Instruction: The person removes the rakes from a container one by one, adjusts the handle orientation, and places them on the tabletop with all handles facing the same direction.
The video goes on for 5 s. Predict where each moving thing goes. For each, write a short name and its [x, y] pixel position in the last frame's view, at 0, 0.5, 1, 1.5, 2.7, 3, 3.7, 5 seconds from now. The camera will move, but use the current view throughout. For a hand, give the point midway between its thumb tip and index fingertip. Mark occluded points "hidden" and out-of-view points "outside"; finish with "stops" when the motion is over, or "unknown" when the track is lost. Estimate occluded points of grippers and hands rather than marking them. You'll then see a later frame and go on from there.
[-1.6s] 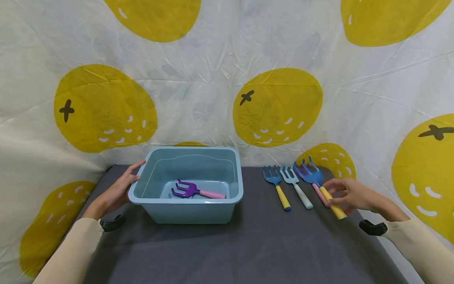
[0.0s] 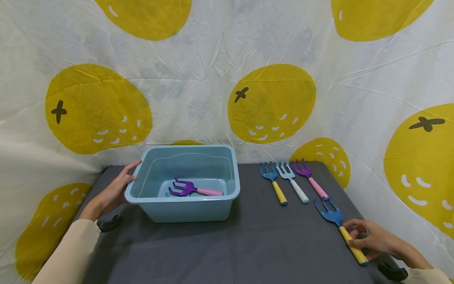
right hand: [351, 237] [351, 237] [350, 214] [322, 170] [231, 143] [212, 155] [194, 178] [204, 193]

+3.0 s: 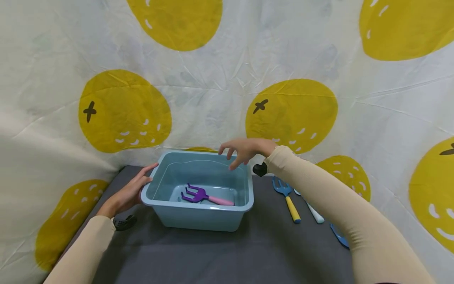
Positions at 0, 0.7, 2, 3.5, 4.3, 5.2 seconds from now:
purple toy rake with pink handle: [209, 198] [209, 198] [206, 196] [212, 166] [251, 157] [296, 173]
right hand: [228, 162] [208, 185] [216, 200] [222, 171] [261, 164] [306, 182]

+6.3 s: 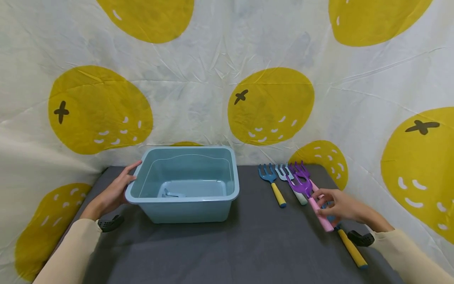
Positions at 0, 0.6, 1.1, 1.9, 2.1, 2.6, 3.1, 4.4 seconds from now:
purple toy rake with pink handle: [310, 199] [317, 216] [320, 231] [320, 228] [320, 228] [314, 230] stops
right hand: [319, 207] [325, 225] [328, 239] [327, 239] [328, 239] [322, 219] [305, 188] [252, 148]

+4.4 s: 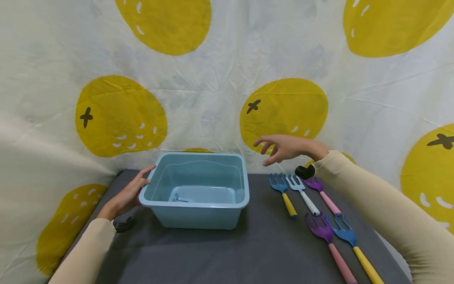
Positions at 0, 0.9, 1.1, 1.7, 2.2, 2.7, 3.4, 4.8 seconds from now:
light blue toy rake with pale handle: [182, 200] [182, 200] [182, 200] [182, 200] [182, 200] [183, 200] [184, 199] [210, 164]
right hand: [263, 156] [204, 174] [198, 182] [196, 202] [202, 206] [206, 208] [204, 205] [221, 169]

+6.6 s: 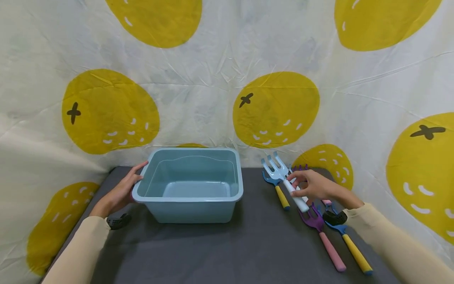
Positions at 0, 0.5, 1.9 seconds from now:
light blue toy rake with pale handle: [285, 181] [296, 201] [301, 233]
right hand: [294, 189] [304, 210] [309, 244]

